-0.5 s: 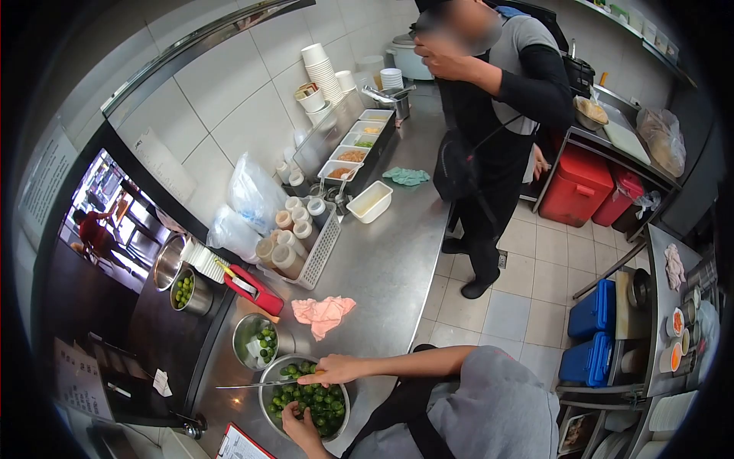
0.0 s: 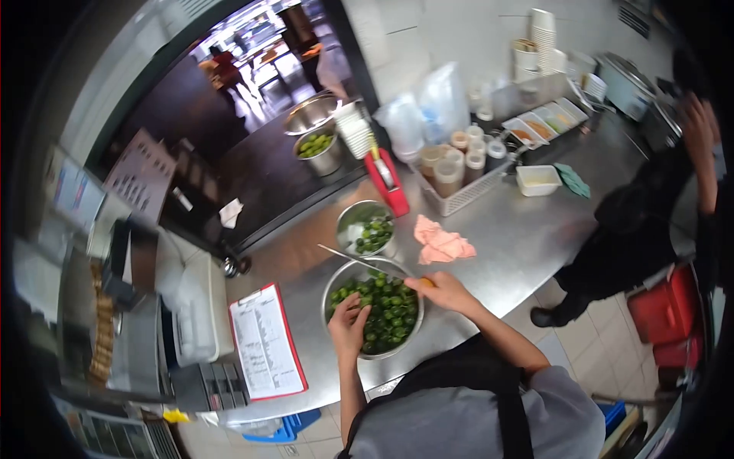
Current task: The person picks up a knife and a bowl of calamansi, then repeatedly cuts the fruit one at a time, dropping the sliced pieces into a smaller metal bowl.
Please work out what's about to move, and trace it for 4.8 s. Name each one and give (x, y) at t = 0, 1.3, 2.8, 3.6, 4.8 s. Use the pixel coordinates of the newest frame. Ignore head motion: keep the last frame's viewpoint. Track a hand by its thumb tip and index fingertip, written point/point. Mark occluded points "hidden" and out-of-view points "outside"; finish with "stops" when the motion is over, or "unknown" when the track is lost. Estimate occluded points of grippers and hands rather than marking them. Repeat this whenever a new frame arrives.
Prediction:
knife with orange handle: (381, 270) (347, 273) (340, 282) (346, 309) (349, 292)
small green calamansi fruit: hidden (373, 303) (354, 300) (369, 317) (356, 313)
left hand: (368, 308)/(356, 295) (379, 307)/(368, 305) (354, 307)/(349, 300) (364, 316)/(363, 311) (353, 320)/(352, 311)
right hand: (407, 284)/(422, 294) (380, 296)/(384, 287) (372, 301)/(391, 313) (374, 319)/(396, 315) (379, 310)/(394, 299)

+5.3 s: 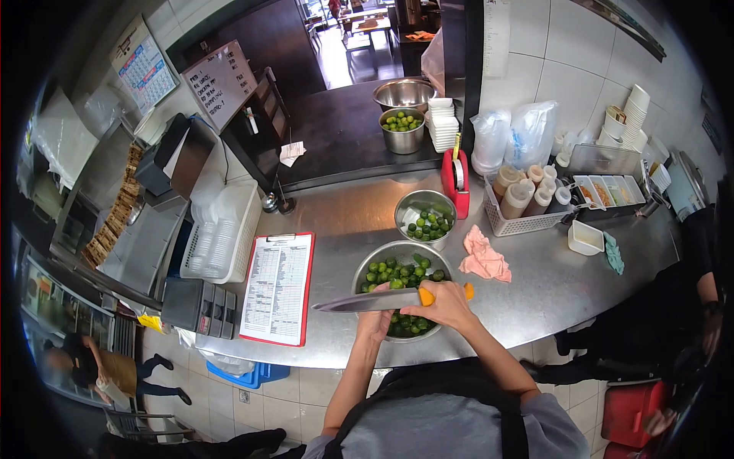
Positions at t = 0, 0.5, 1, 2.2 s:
knife with orange handle: (392, 299) (398, 299) (457, 240) (458, 241)
large metal bowl of calamansi: (403, 290) (403, 290) (403, 290) (408, 242)
small green calamansi fruit: (397, 285) (402, 251) (408, 216) hidden
left hand: (384, 288)/(389, 283) (392, 291)/(394, 284) (418, 229)/(406, 214) (370, 251)/(363, 241)
right hand: (403, 312)/(431, 299) (412, 311)/(437, 298) (474, 274)/(486, 282) (453, 238)/(463, 225)

